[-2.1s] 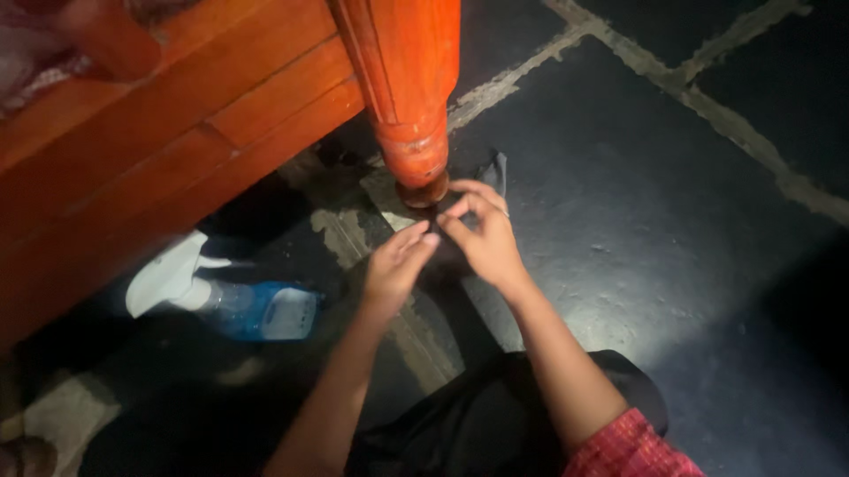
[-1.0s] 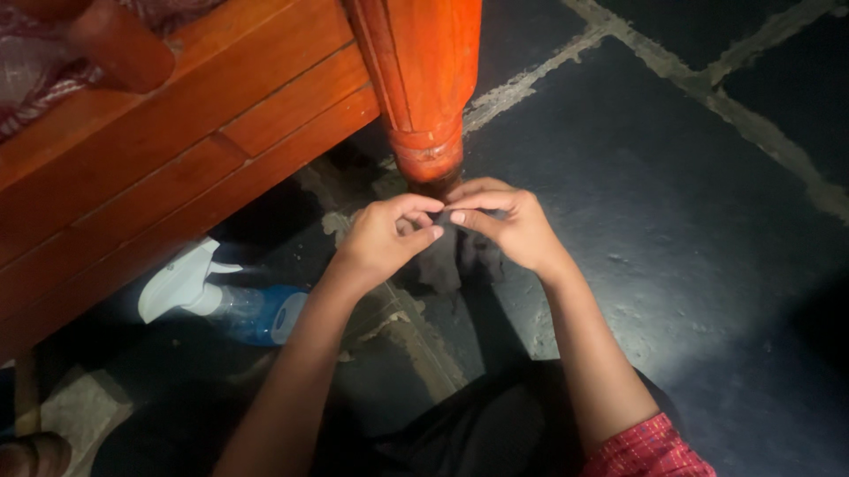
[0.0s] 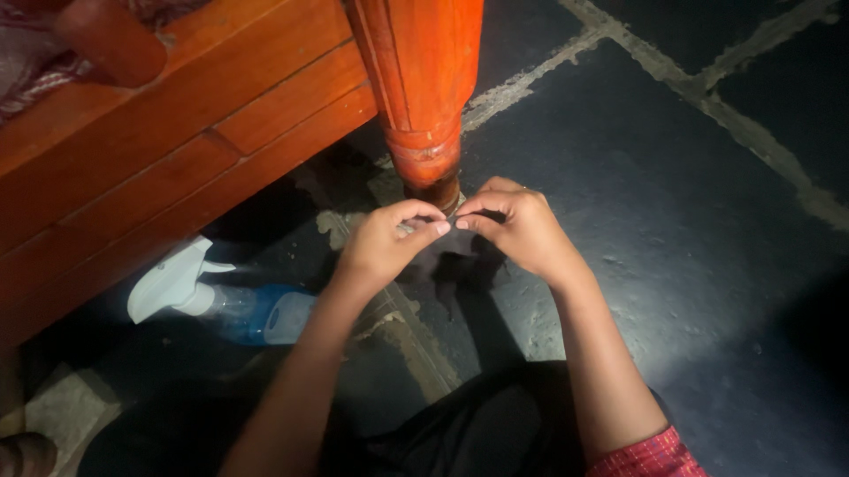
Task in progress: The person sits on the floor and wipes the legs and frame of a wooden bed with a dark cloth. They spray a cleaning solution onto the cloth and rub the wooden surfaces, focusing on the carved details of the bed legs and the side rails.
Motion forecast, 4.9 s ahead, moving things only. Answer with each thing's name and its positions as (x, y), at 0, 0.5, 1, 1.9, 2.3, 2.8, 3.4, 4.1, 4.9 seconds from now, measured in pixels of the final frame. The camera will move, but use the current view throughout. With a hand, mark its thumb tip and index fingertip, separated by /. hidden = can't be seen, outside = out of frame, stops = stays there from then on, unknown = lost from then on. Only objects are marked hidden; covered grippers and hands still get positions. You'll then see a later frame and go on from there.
dark grey cloth: (454, 260) (460, 240) (462, 223) (452, 214) (450, 212) (458, 204) (435, 209) (426, 202) (468, 233)
left hand: (443, 229)/(439, 218) (432, 202)/(429, 195) (427, 192)/(429, 204) (421, 188)/(430, 192) (426, 176)/(433, 175) (434, 174)/(438, 177) (410, 176)/(409, 181) (395, 160)/(385, 165) (428, 209)/(429, 209)
right hand: (463, 224)/(461, 213) (486, 203)/(487, 199) (489, 161)/(489, 169) (483, 160)/(468, 171) (479, 153)/(471, 163) (488, 121)/(480, 139) (483, 142)/(482, 159) (474, 151)/(471, 165) (494, 198)/(494, 201)

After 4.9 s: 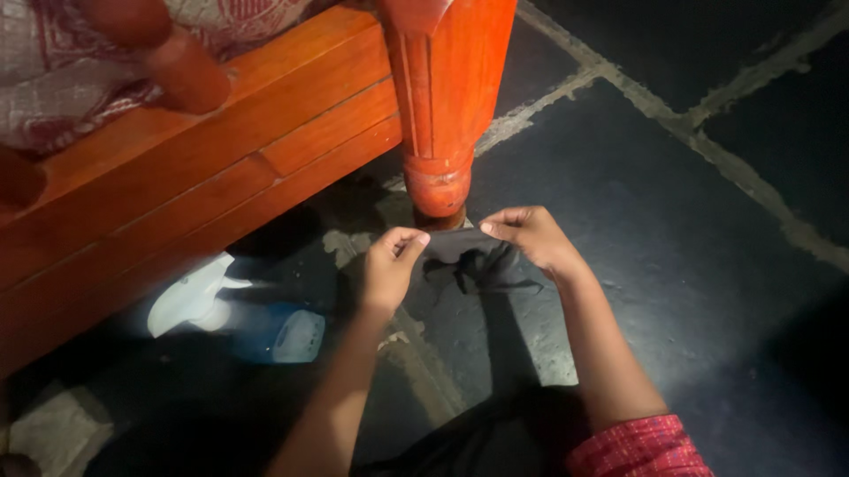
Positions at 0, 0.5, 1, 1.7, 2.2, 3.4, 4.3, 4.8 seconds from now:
dark grey cloth: (462, 260) (449, 252) (432, 222) (427, 222) (433, 213) (425, 240) stops
left hand: (424, 237)/(424, 238) (407, 221)/(410, 220) (389, 162)/(391, 176) (379, 163)/(382, 157) (379, 139)/(369, 143) (424, 211)/(395, 196) (425, 201)/(399, 186) (425, 206)/(398, 183)
right hand: (485, 228)/(485, 230) (475, 211)/(477, 211) (472, 160)/(476, 173) (484, 127)/(499, 122) (501, 117)/(501, 123) (460, 144)/(456, 145) (468, 143)/(463, 152) (455, 177)/(462, 170)

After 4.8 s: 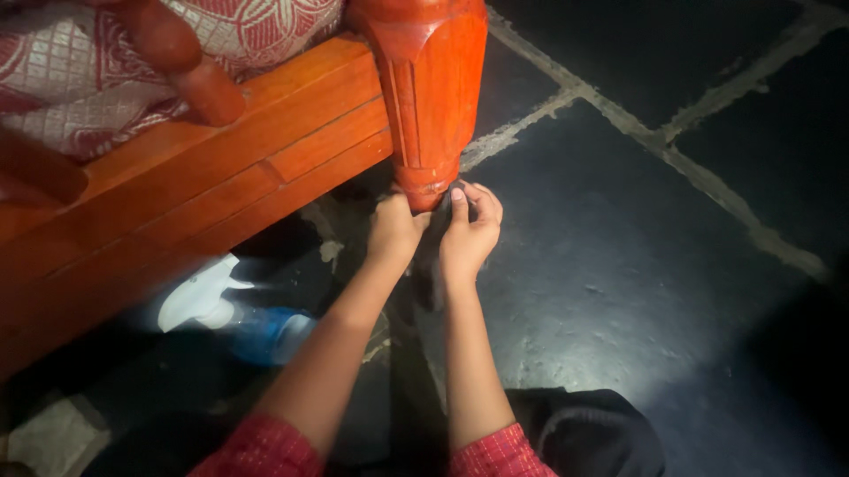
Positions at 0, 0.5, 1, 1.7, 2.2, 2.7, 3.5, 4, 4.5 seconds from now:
dark grey cloth: (430, 245) (435, 251) (437, 246) (429, 244) (417, 271) (435, 290) (435, 270) (439, 272) (451, 260)
left hand: (430, 216)/(405, 194) (428, 215)/(405, 196) (427, 216)/(405, 198) (428, 212)/(405, 195) (411, 207)/(404, 202) (404, 227)/(404, 215) (410, 208)/(409, 210) (412, 209)/(410, 205) (430, 203)/(422, 207)
right hand: (458, 189)/(464, 182) (470, 170)/(467, 173) (468, 172)/(467, 173) (460, 181)/(460, 183) (429, 208)/(423, 206) (458, 238)/(464, 215) (476, 221)/(472, 200) (515, 222)/(513, 201) (514, 214)/(509, 196)

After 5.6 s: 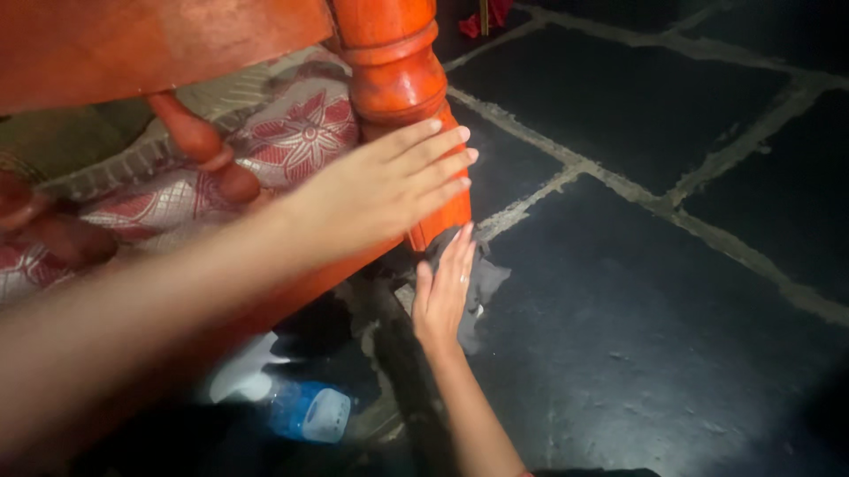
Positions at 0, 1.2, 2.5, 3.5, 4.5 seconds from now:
dark grey cloth: (471, 276) (479, 232) (464, 243) (452, 259) (450, 267)
left hand: (415, 208)/(462, 168) (404, 185)/(447, 100) (408, 194)/(459, 100) (469, 142)/(501, 102) (478, 131)/(490, 93)
right hand: (423, 261)/(460, 228) (401, 199)/(461, 147) (420, 234)/(471, 192) (422, 246)/(471, 216) (412, 257)/(458, 228)

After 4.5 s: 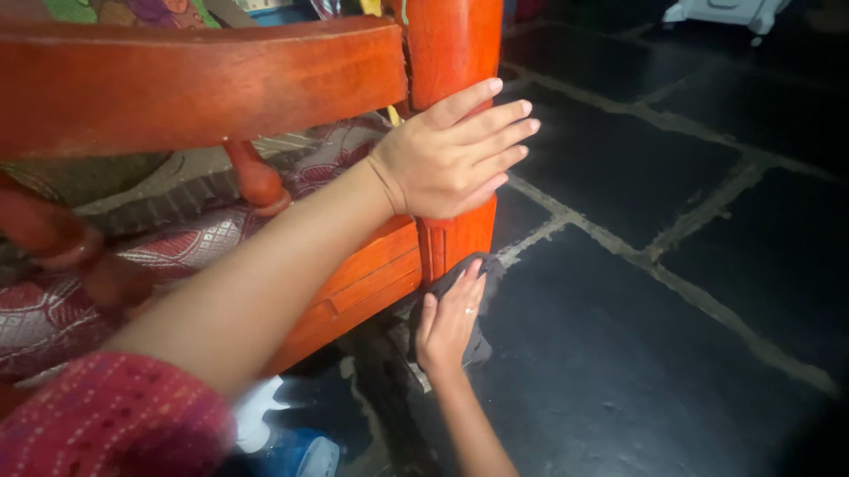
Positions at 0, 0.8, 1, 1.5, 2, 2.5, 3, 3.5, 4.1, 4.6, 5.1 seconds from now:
dark grey cloth: (464, 298) (428, 303) (445, 298) (463, 340) (461, 311) (473, 293) (432, 292) (452, 309) (448, 327) (439, 332) (453, 342)
left hand: (503, 174)/(513, 142) (497, 176)/(494, 158) (492, 181)/(506, 150) (505, 183)/(518, 150) (498, 180)/(510, 147) (495, 182)/(513, 147) (503, 173)/(521, 137) (509, 175)/(529, 139) (506, 183)/(503, 154) (508, 185)/(486, 175) (525, 214)/(531, 187)
right hand: (428, 289)/(471, 262) (480, 234)/(496, 205) (487, 158)/(479, 144) (512, 241)/(485, 232) (450, 253)/(492, 221) (431, 255)/(474, 224) (441, 213)/(475, 166) (441, 296)/(494, 269) (503, 183)/(488, 165) (507, 185)/(490, 179) (496, 215)/(498, 208)

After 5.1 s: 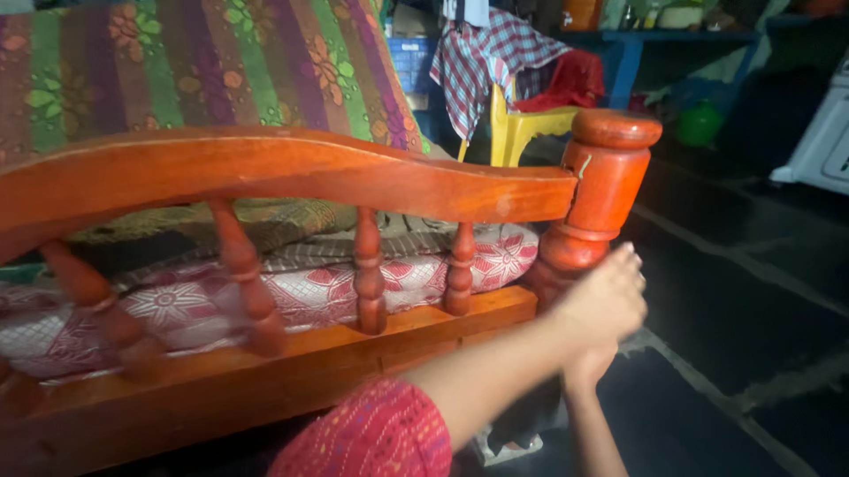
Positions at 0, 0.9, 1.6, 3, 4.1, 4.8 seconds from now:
dark grey cloth: (531, 413) (541, 405) (553, 378) (539, 411) (580, 362) (559, 394)
left hand: (628, 313)/(636, 292) (630, 235)/(622, 226) (678, 238)/(642, 228) (680, 228)/(651, 215) (663, 240)/(659, 217) (682, 247)/(640, 226)
right hand: (594, 309)/(593, 304) (606, 307)/(594, 302) (559, 357)/(597, 343) (595, 342)/(580, 336) (539, 348)/(559, 335) (635, 275)/(603, 277)

